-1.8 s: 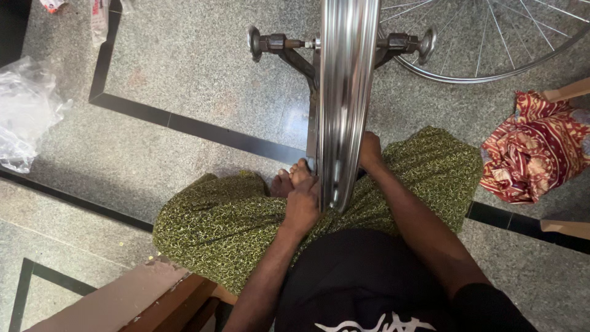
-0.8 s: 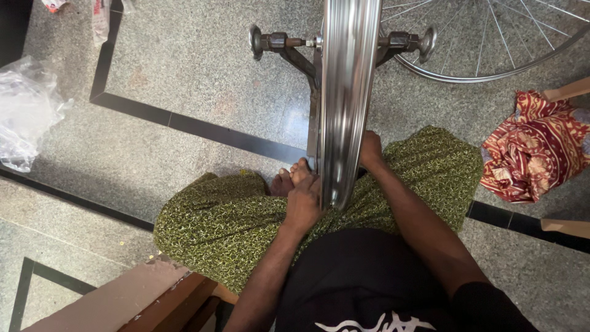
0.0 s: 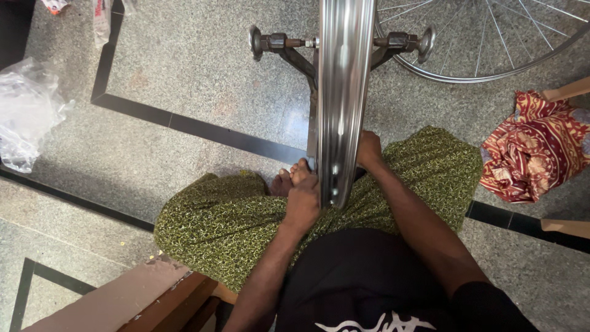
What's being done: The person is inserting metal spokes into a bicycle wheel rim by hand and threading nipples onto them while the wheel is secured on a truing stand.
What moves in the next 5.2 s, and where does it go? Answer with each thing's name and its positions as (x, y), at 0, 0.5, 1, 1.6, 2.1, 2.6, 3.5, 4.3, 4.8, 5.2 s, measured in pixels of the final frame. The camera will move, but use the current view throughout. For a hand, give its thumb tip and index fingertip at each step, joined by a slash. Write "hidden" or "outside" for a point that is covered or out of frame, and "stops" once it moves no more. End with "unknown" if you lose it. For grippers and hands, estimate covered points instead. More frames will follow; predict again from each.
chrome spoked bicycle wheel: (345, 83) (343, 83) (343, 84) (324, 80) (304, 86) (307, 86) (322, 92) (325, 88) stops
small ring-shaped metal spoke wrench: hidden hidden hidden (347, 143) (332, 163) (334, 160) hidden hidden hidden hidden
left hand: (324, 187)/(326, 181) (330, 198)/(320, 177) (338, 180)/(328, 173) (309, 208)/(325, 187) (283, 168)/(310, 164) (284, 163)/(312, 156) (309, 161)/(321, 167) (320, 184)/(331, 169) (330, 186)/(334, 175) (322, 173)/(319, 181)
right hand: (349, 138)/(350, 145) (346, 138)/(347, 139) (345, 137)/(348, 133) (349, 141)/(347, 131) (328, 158)/(325, 160) (331, 161)/(328, 158) (336, 170)/(328, 164) (337, 167)/(328, 171) (339, 160)/(330, 156) (337, 196)/(331, 172)

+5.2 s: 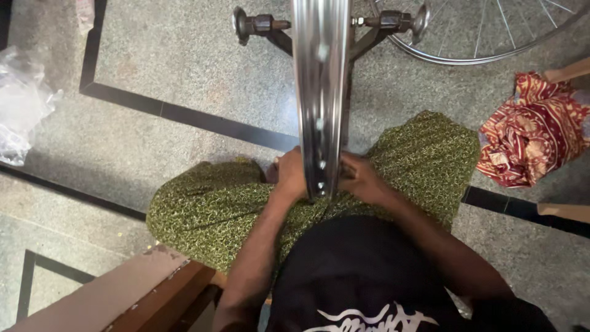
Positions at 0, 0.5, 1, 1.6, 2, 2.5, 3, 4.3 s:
chrome spoked bicycle wheel: (321, 74) (303, 70) (308, 72) (311, 75) (319, 71) (303, 48) (295, 48) (316, 50)
small ring-shaped metal spoke wrench: hidden (335, 138) hidden hidden hidden (335, 160) (333, 153) hidden
left hand: (317, 162)/(314, 171) (323, 134)/(329, 135) (317, 150)/(318, 151) (318, 149)/(320, 150) (313, 160)/(321, 148) (327, 141)/(328, 140) (328, 139)/(329, 137) (328, 157)/(325, 157)
right hand: (332, 186)/(326, 161) (343, 144)/(340, 132) (330, 153)/(328, 151) (334, 147)/(331, 144) (335, 155)/(329, 145) (333, 160)/(331, 152) (338, 150)/(331, 143) (334, 139)/(330, 138)

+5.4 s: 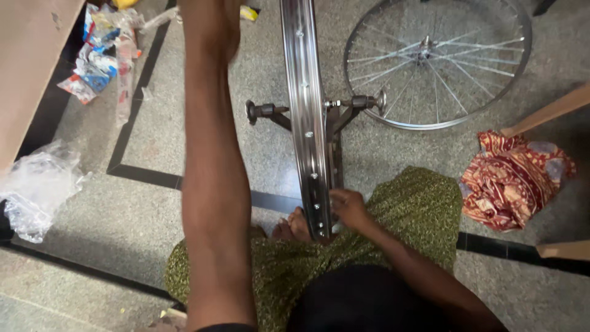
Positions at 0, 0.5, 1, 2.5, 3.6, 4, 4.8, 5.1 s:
chrome spoked bicycle wheel: hidden (313, 121) (302, 135) (307, 137) stops
small ring-shaped metal spoke wrench: hidden (344, 193) (332, 196) hidden hidden hidden hidden hidden
right hand: (333, 199)/(328, 194) (353, 187)/(344, 180) (331, 196)/(336, 191) (331, 192)/(332, 193) stops

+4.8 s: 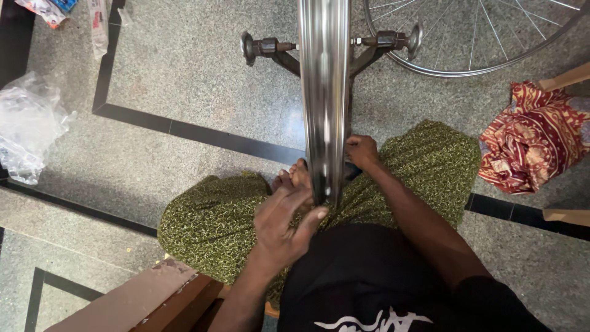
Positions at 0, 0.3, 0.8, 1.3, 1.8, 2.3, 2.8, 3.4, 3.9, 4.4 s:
chrome spoked bicycle wheel: (326, 85) (326, 87) (328, 86) (314, 84) (313, 87) (311, 87) (314, 87) (299, 93) (306, 92) (313, 90)
left hand: (324, 207)/(313, 195) (328, 199)/(317, 197) (319, 196)/(322, 181) (312, 165)/(318, 161) (329, 177)/(322, 166) (328, 183)/(334, 172) (331, 174)/(327, 173) (316, 146)/(329, 144) (296, 165)/(322, 163) (308, 168)/(319, 168)
right hand: (344, 146)/(345, 147) (345, 146)/(346, 148) (345, 148)/(345, 149) (335, 150)/(330, 148) (331, 170)/(329, 173) (331, 156)/(329, 156) (332, 184)/(328, 174) (346, 160)/(337, 143) (333, 164)/(330, 160) (333, 166)/(328, 164)

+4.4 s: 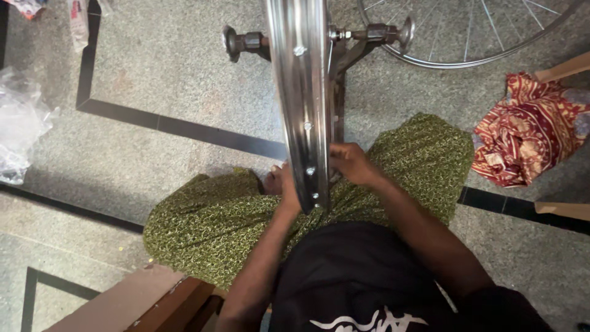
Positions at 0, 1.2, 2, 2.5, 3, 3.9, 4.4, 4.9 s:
chrome spoked bicycle wheel: (303, 83) (301, 83) (290, 81) (297, 84) (298, 87) (294, 85) hidden hidden
small ring-shaped metal spoke wrench: hidden hidden (324, 152) hidden hidden (355, 147) (353, 155) (353, 156)
left hand: (300, 164)/(311, 163) (291, 162)/(312, 163) (321, 168)/(317, 170) (319, 183)/(326, 171) (312, 136)/(306, 131) (286, 145)/(292, 147) unknown
right hand: (325, 163)/(319, 160) (325, 164)/(324, 165) (324, 150)/(322, 148) (326, 164)/(323, 165) (322, 167)/(317, 157) (365, 145)/(357, 138) (357, 155)/(352, 147) (356, 156)/(352, 147)

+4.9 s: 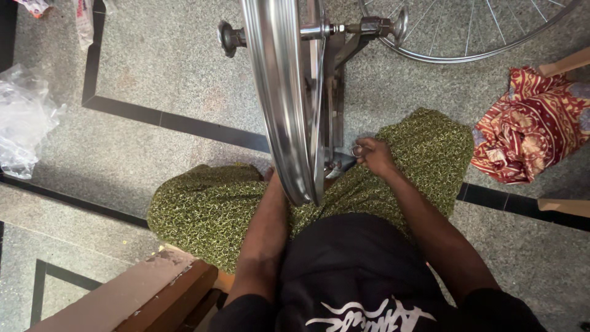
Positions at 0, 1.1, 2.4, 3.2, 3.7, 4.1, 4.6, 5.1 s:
small ring-shaped metal spoke wrench: (358, 150) (357, 152) (331, 173) (325, 171) (330, 192) (324, 191) (326, 170) (332, 149)
right hand: (361, 150)/(356, 142) (360, 151)/(354, 144) (327, 196)/(331, 181) (326, 189)/(323, 175) (320, 220)/(327, 204) (311, 211)/(318, 200) (325, 182)/(322, 178) (333, 153)/(332, 141)

